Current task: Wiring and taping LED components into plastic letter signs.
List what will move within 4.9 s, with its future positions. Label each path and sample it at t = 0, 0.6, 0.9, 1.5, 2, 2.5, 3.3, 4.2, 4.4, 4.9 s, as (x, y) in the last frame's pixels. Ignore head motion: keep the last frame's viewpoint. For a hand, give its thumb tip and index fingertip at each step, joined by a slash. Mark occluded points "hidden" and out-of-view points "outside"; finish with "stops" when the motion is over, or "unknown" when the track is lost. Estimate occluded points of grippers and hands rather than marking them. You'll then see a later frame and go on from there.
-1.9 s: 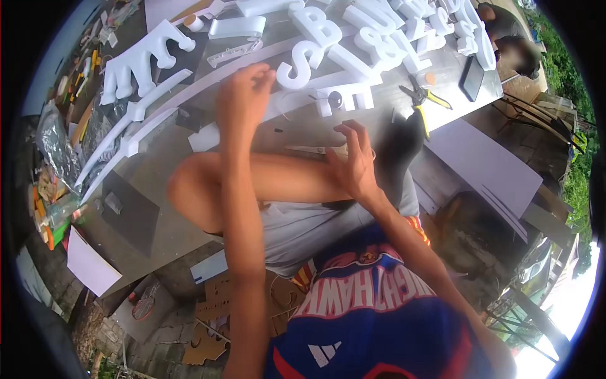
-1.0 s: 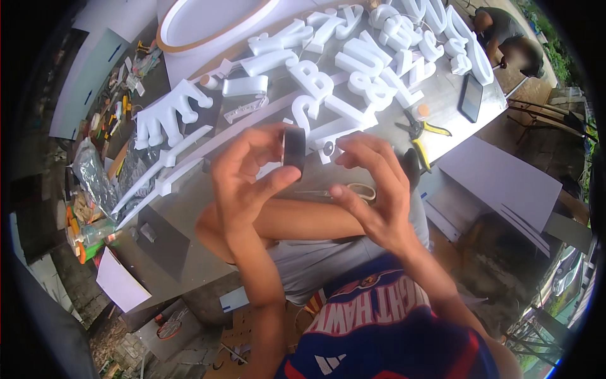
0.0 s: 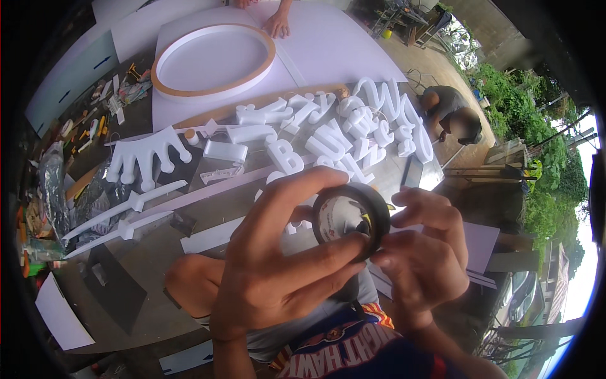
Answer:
black electrical tape roll: (350, 219) (335, 222) (342, 214) (357, 209) (342, 201) (331, 200) (335, 205) (337, 199) (327, 191) (304, 190)
cream-handled scissors: (297, 259) (297, 259) (297, 259) (297, 259) (297, 259) (297, 259) (297, 259) (297, 259) (297, 259) (319, 276)
left hand: (360, 267)/(353, 236) (334, 270)/(334, 240) (340, 258)/(330, 233) (353, 250)/(346, 226) (354, 223)/(343, 223) (336, 198)/(338, 169) (329, 187)/(334, 174) (333, 217)/(344, 181) (326, 215)/(330, 174) (301, 211)/(307, 169)
right hand: (361, 258)/(385, 227) (377, 234)/(373, 223) (387, 232)/(382, 222) (380, 208)/(395, 200) (388, 195)/(389, 187) (381, 193)/(381, 187) (314, 223)/(358, 165) (337, 249)/(344, 239) (320, 268)/(325, 257) (342, 290)/(335, 278)

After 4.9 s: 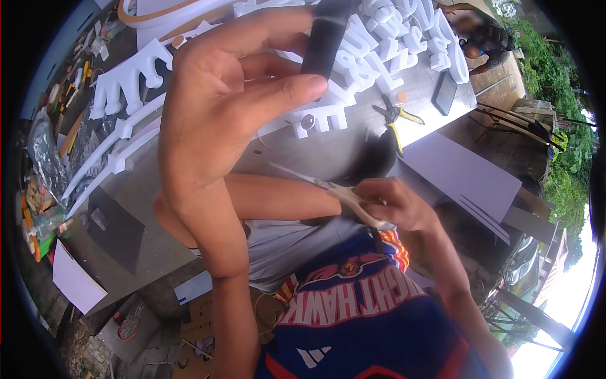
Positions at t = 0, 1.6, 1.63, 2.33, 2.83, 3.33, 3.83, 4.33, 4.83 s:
black electrical tape roll: (320, 55) (350, 81) (353, 79) (393, 79) (360, 62) (345, 64) (359, 87) (357, 73) (211, 53)
cream-handled scissors: (336, 191) (378, 49) (389, 48) (415, 52) (435, 80) (425, 118) (422, 114) (423, 102) (360, 163)
left hand: (314, 86)/(324, 26) (349, 68)/(366, 50) (350, 67)/(367, 51) (383, 95)/(399, 81) (365, 93)/(359, 27) (347, 95)/(344, 27) (367, 107)/(374, 47) (360, 103)/(362, 30) (220, 77)/(180, 14)
right hand: (363, 212)/(355, 196) (364, 90)/(375, 62) (367, 88)/(377, 62) (390, 75)/(393, 69) (424, 140)/(437, 109) (432, 176)/(447, 124) (435, 173)/(463, 130) (443, 154)/(456, 122) (385, 196)/(392, 170)

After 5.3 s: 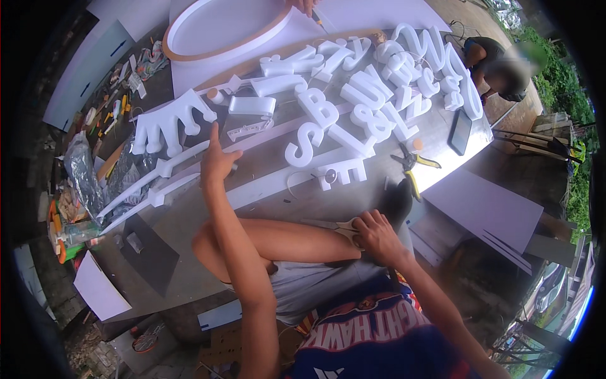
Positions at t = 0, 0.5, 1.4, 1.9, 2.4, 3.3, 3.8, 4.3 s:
cream-handled scissors: (347, 227) (339, 219) (347, 209) stops
short piece of black tape: (216, 122) (226, 127) (326, 160) (343, 133) (325, 144) (308, 157) (312, 188) (326, 196)
round LED module with wires: (330, 176) (330, 176) (330, 176) (330, 176) (330, 176) (330, 176) (330, 176) (349, 193)
left hand: (238, 152)/(212, 122) (243, 148)/(223, 132) (319, 174)/(323, 163) (301, 148)/(306, 145) (311, 146)/(320, 151) (300, 159)/(303, 154) (305, 188)/(310, 185) (320, 196)/(325, 195)
right hand: (359, 237)/(358, 225) (355, 227)/(354, 216) (332, 154)/(333, 148) (352, 134)/(352, 123) (332, 173)/(335, 149) (374, 185)/(376, 170) (339, 165)/(335, 163) (345, 175)/(339, 170)

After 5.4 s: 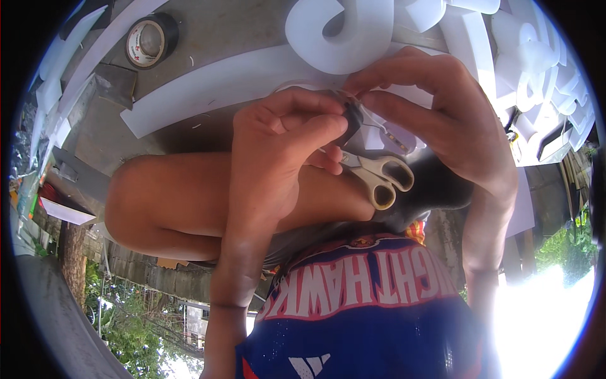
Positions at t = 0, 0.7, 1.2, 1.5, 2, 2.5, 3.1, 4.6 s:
short piece of black tape: (350, 120) (357, 112) (356, 104) (363, 107) (371, 115) (375, 114) (361, 97) (390, 210)
round LED module with wires: (398, 140) (397, 137) (398, 136) (395, 143) (403, 148) (399, 147) (382, 134) (411, 254)
left hand: (342, 118)/(343, 110) (343, 112)/(334, 104) (334, 104)/(330, 93) (345, 107)/(347, 95) (358, 115)/(363, 101) (352, 115)/(360, 101) unknown
right hand: (380, 94)/(365, 81) (374, 100)/(362, 84) (378, 92)/(368, 79) (388, 94)/(379, 79) (395, 106)/(384, 89) (405, 102)/(384, 92) (380, 77)/(363, 60) (400, 231)/(419, 230)

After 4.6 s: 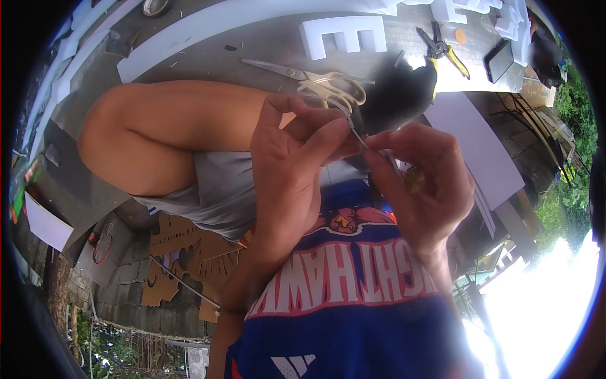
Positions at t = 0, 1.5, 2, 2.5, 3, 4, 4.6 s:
short piece of black tape: (355, 125) (351, 142) (352, 139) (359, 144) (361, 145) (313, 172) (339, 185)
round LED module with wires: (396, 165) (395, 174) (386, 170) (362, 190) (377, 202) (319, 186) (351, 224)
left hand: (338, 122)/(312, 103) (329, 138)/(313, 103) (333, 138)/(312, 106) (336, 144)/(310, 109) (339, 164)/(300, 108) (289, 176)/(257, 122) (303, 194)/(287, 173)
right hand: (377, 156)/(394, 134) (370, 167)/(377, 157) (363, 164)/(370, 146) (353, 164)/(375, 118) (364, 175)/(392, 124) (324, 206)/(338, 154) (345, 222)/(361, 162)

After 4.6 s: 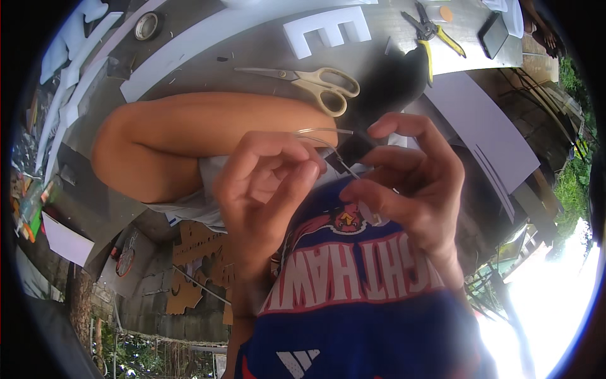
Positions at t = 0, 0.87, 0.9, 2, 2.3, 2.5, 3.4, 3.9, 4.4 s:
short piece of black tape: (350, 153) (349, 168) (349, 168) (357, 189) (355, 192) (356, 189) (337, 194) (336, 196) (336, 178)
round LED module with wires: (367, 191) (398, 191) (403, 176) (356, 230) (346, 224) (348, 223) (402, 213) (404, 216) (367, 199)
left hand: (315, 165)/(297, 145) (330, 194)/(326, 182) (330, 193)/(326, 183) (338, 227)/(318, 206) (338, 229)/(322, 216) (338, 224)/(321, 205) (331, 221)/(284, 205) (333, 225)/(312, 194) (323, 198)/(317, 196)
right hand: (361, 191)/(371, 129) (364, 213)/(369, 154) (364, 212)/(368, 157) (354, 228)/(358, 206) (348, 230)/(355, 210) (346, 222)/(358, 220) (344, 226)/(377, 176) (351, 219)/(419, 169) (349, 199)/(400, 131)

